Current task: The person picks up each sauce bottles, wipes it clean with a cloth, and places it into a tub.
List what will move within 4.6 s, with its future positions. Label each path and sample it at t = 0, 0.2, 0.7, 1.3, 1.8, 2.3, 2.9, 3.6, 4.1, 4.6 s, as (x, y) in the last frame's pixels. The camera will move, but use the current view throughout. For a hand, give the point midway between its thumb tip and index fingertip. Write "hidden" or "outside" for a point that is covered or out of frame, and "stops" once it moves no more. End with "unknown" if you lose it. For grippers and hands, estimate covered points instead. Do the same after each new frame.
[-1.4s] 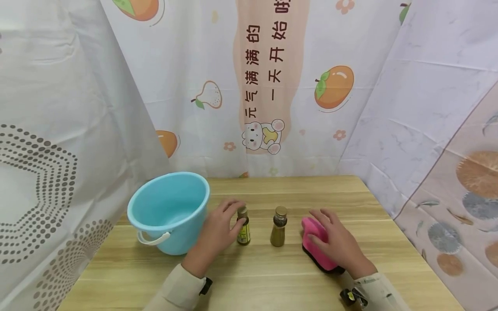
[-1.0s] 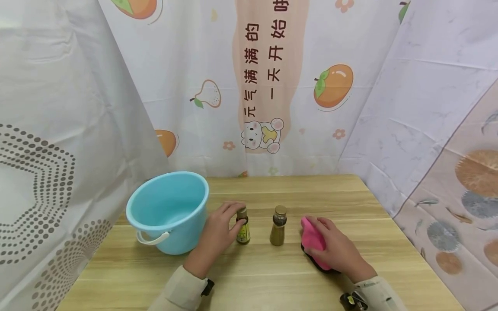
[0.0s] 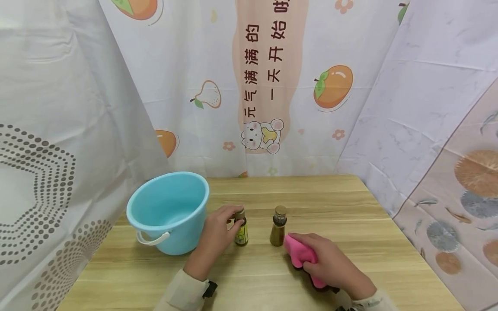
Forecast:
pink cloth with dark backing: (304, 257) (294, 261) (283, 257) (274, 250) (259, 240) (254, 243) (254, 244) (255, 248) stops
right hand: (295, 252) (286, 256) (274, 250) (266, 241) (253, 230) (245, 229) (247, 230) (248, 233) stops

